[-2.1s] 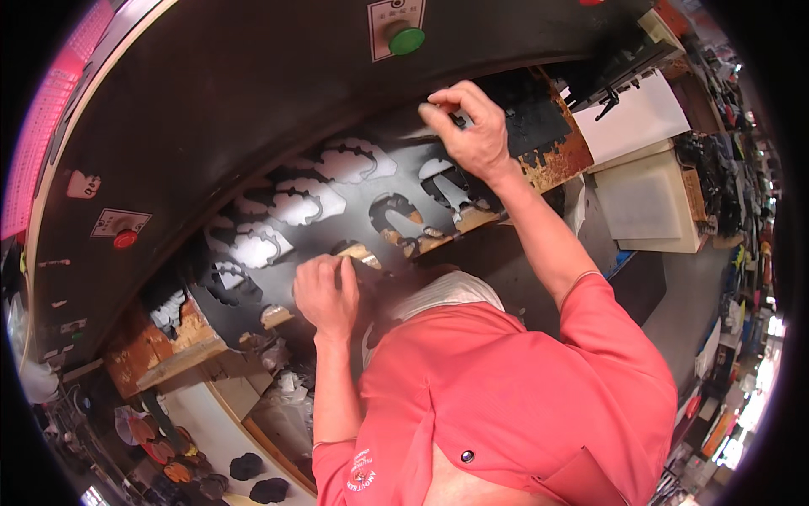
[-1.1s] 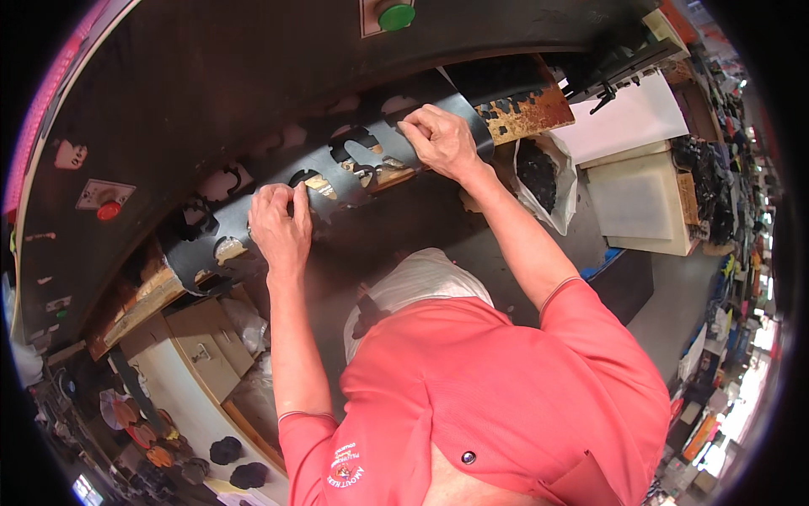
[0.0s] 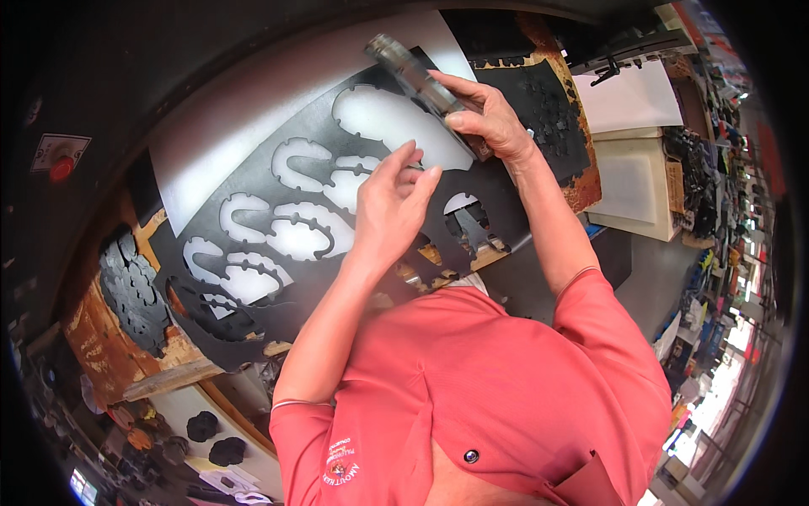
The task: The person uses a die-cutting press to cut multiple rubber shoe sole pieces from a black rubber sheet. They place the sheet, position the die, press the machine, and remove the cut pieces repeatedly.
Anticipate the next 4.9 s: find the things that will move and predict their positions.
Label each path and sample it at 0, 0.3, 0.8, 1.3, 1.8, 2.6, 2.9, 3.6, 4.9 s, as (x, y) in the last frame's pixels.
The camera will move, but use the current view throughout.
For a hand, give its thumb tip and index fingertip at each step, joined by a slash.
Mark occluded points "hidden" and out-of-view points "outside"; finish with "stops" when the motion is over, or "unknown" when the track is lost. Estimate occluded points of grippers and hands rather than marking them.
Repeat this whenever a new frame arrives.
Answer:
black rubber sheet with cut-out holes: (344, 228) (344, 228) (344, 228) (344, 228) (344, 228) (375, 225) (379, 243) (364, 287) (499, 342)
metal sole-shaped cutting die: (427, 92) (431, 87) (438, 90) (449, 85) (444, 88) (494, 91) (442, 76) (479, 103) (479, 103)
single black rubber sole piece: hidden (387, 121) (338, 112) (137, 265) hidden hidden hidden hidden hidden
left hand: (434, 172)/(412, 145) (464, 141)/(430, 104) (319, 147)/(334, 160) (141, 266)/(158, 278) (139, 281)/(130, 286) (261, 267)/(254, 280) (280, 312)/(274, 322) (378, 332)/(368, 337) (544, 358)/(549, 357)
right hand: (438, 124)/(421, 81) (437, 101)/(423, 71) (447, 95)/(429, 69) (462, 97)/(442, 72) (456, 104)/(442, 74) (489, 107)/(495, 75) (440, 114)/(452, 71) (427, 307)/(431, 297) (550, 435)/(557, 432)

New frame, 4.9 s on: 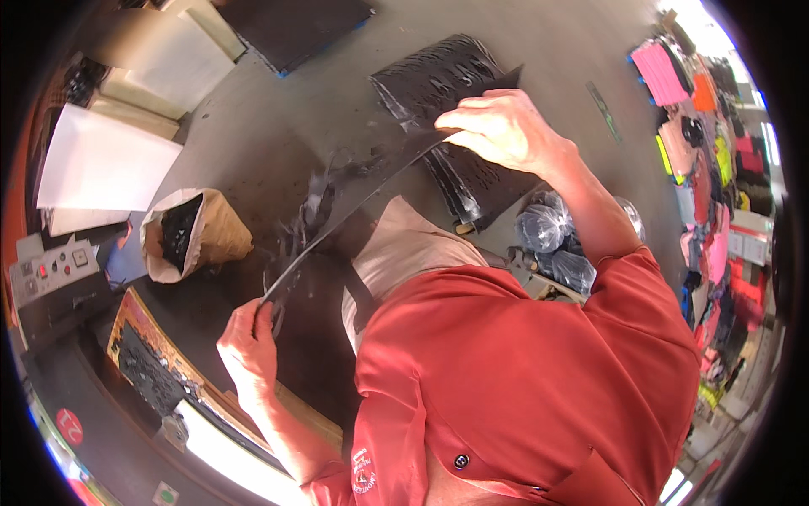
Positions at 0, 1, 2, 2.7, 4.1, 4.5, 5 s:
black rubber sheet with cut-out holes: (354, 202) (564, 116) (457, 72) stops
left hand: (264, 307)/(260, 300) (501, 27)/(489, 30) (396, 226)/(388, 224) (442, 253)/(436, 255) (426, 252)/(427, 254) (377, 304)/(380, 303) (321, 315)/(319, 311)
right hand: (452, 144)/(443, 126) (621, 16)/(622, 11) (489, 168)/(487, 165) (482, 157)/(481, 156) (501, 198)/(502, 201) (418, 167)/(417, 167) (385, 161)/(386, 159)

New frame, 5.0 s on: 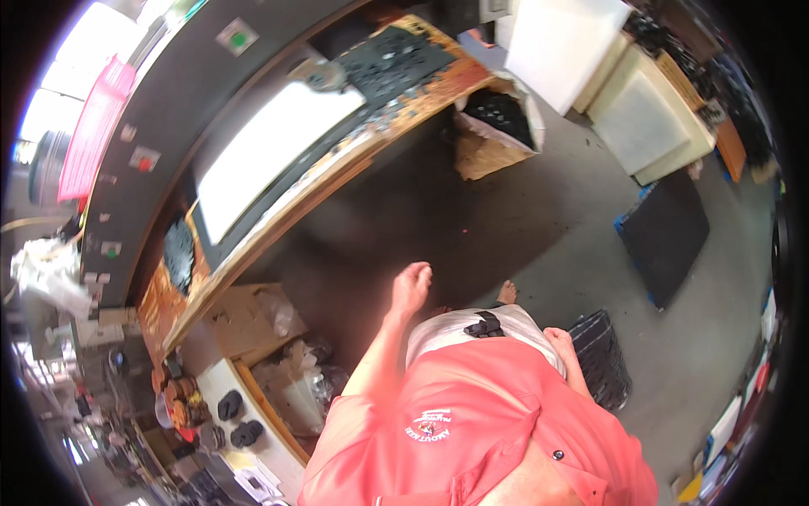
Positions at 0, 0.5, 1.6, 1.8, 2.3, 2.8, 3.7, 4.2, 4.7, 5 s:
left hand: (427, 269)/(427, 265) (480, 258)/(473, 263) unknown
right hand: (545, 332)/(545, 332) (590, 317)/(585, 318) (644, 302)/(637, 307) (659, 305)/(653, 311) (646, 310)/(640, 312) (685, 254)/(680, 256) (683, 271)/(680, 272) (683, 216)/(683, 217) (679, 197)/(688, 196) (679, 197)/(687, 191)

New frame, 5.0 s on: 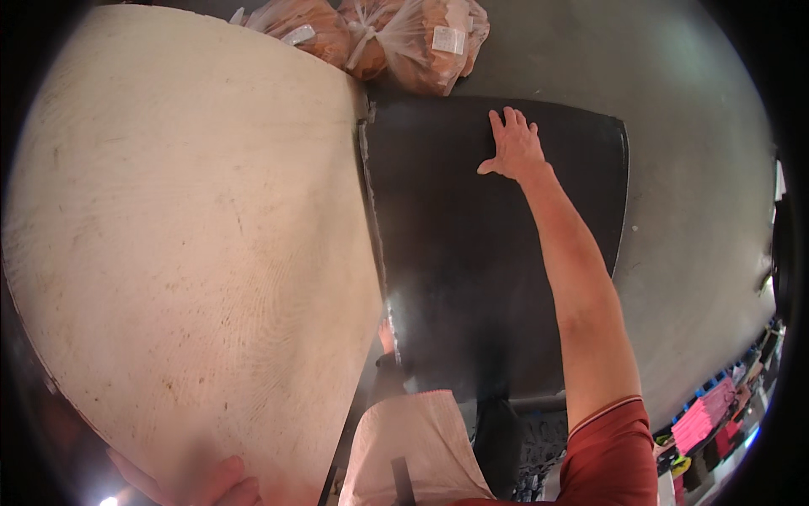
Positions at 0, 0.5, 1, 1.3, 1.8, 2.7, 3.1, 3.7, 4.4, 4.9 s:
uncut black rubber sheet: (487, 247) (488, 246) (486, 317) (489, 372) (488, 445) (467, 504) outside outside outside outside
left hand: (215, 467)/(160, 463) (236, 472)/(219, 455) (233, 439)/(234, 440) (254, 425)/(247, 418) (413, 488)/(421, 475) outside outside outside outside outside
right hand: (485, 169)/(494, 111) (482, 150)/(498, 121) (494, 366)/(497, 364) (486, 493)/(498, 488) outside outside outside outside outside outside

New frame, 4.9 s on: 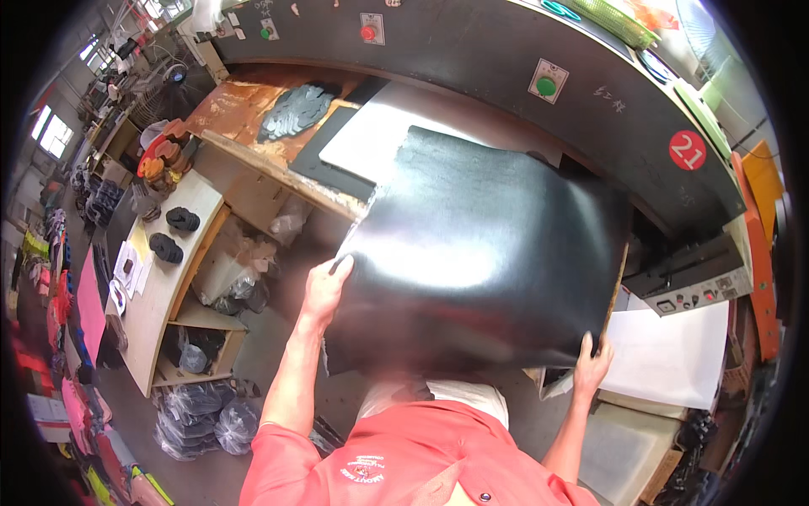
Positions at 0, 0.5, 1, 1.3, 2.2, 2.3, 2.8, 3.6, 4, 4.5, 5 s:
uncut black rubber sheet: (480, 259) (464, 216) (424, 169) (432, 164) (437, 163) (440, 156) (435, 158) (442, 168) (441, 165) (360, 102) (360, 102)
left hand: (349, 259)/(358, 264) (345, 237)/(354, 244) (352, 131)/(354, 146) (348, 151)/(344, 158) (372, 111)/(366, 114) (363, 117)/(359, 119) (367, 115)/(362, 118) (377, 123)/(377, 111) (380, 128)/(379, 115) (359, 119)/(349, 106) (297, 121)/(283, 119)
right hand: (588, 334)/(605, 330) (586, 360)/(588, 362) (596, 292)/(595, 302) (559, 292)/(564, 294) (587, 219)/(583, 235) (583, 231)/(577, 241) (593, 219)/(589, 225) (585, 206)/(595, 212) (589, 208)/(596, 216) (406, 136)/(410, 127) (343, 124)/(350, 110)

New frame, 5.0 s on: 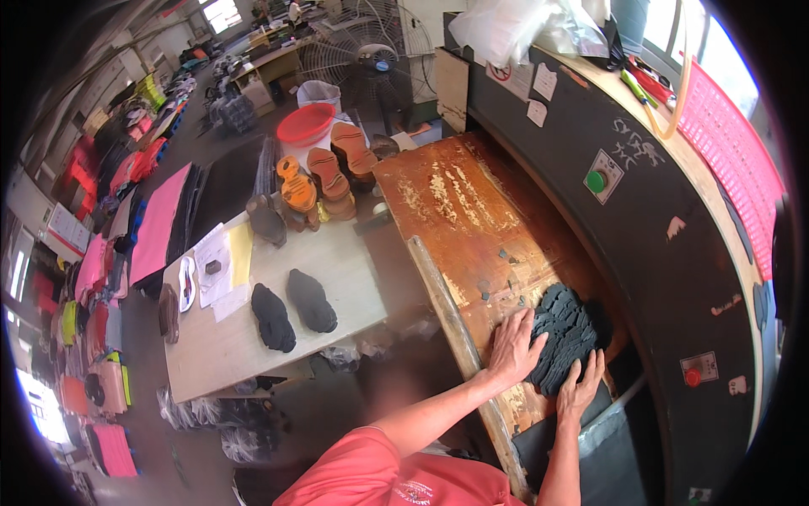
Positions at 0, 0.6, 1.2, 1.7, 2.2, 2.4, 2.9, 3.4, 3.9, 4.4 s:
stack of black rubber sole pieces: (561, 336) (563, 342) (582, 337) (573, 330) (552, 353) (554, 352) (543, 354) (528, 350) (530, 355) (542, 357)
left hand: (544, 337)/(528, 308) (560, 335)/(537, 315) (583, 359)/(566, 320) (554, 353)/(562, 313) (527, 363)/(552, 321) (522, 366)/(547, 325) (515, 371)/(551, 322) (518, 365)/(547, 312) (516, 370)/(540, 318) (516, 375)/(546, 327)
right hand: (578, 364)/(595, 351) (577, 356)/(586, 346) (582, 362)/(588, 346) (558, 378)/(582, 355) (551, 371)/(569, 335) (550, 371)/(574, 337) (532, 381)/(570, 327) (511, 373)/(547, 321) (519, 385)/(550, 333) (525, 391)/(568, 339)

